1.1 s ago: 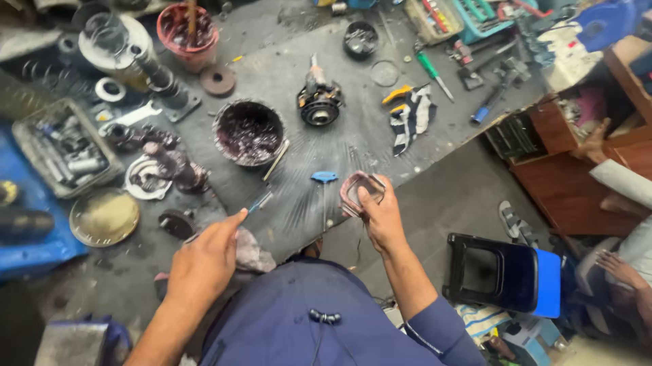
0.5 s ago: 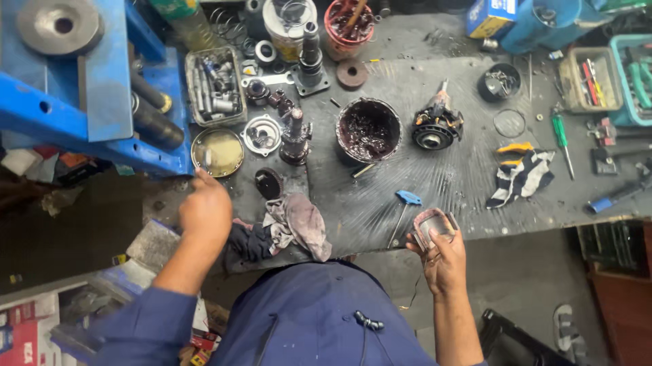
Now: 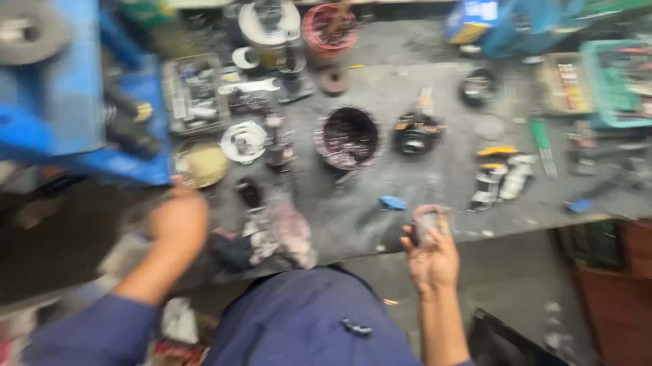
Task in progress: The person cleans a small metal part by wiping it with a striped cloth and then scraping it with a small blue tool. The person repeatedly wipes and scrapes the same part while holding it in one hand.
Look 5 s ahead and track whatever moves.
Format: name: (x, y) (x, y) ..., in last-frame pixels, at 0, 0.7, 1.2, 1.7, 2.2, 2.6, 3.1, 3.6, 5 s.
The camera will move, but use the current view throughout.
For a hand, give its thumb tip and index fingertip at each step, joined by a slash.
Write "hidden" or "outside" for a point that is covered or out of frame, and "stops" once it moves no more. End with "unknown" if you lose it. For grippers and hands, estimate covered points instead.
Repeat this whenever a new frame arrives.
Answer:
small blue brush: (180, 175) (289, 196) (420, 228) (432, 220) (430, 210) (436, 219) (437, 214) (440, 207) (439, 198)
small metal motor stator with wires: (430, 224) (436, 225) (439, 223) (449, 216) (453, 208) (452, 209) (450, 203) (451, 208) (466, 214)
left hand: (185, 189)/(167, 159) (253, 213)/(257, 198) (410, 223)/(395, 212) (425, 215)/(407, 203) (427, 207)/(408, 195) (426, 206)/(408, 192) (428, 205)/(411, 190) (430, 205)/(412, 190) (429, 192)/(408, 180)
right hand: (431, 229)/(437, 205) (444, 234)/(445, 209) (445, 221)/(449, 211) (453, 218)/(461, 211) (455, 209)/(463, 201) (456, 208)/(464, 201) (455, 204)/(463, 197) (455, 207)/(463, 199) (472, 215)/(480, 206)

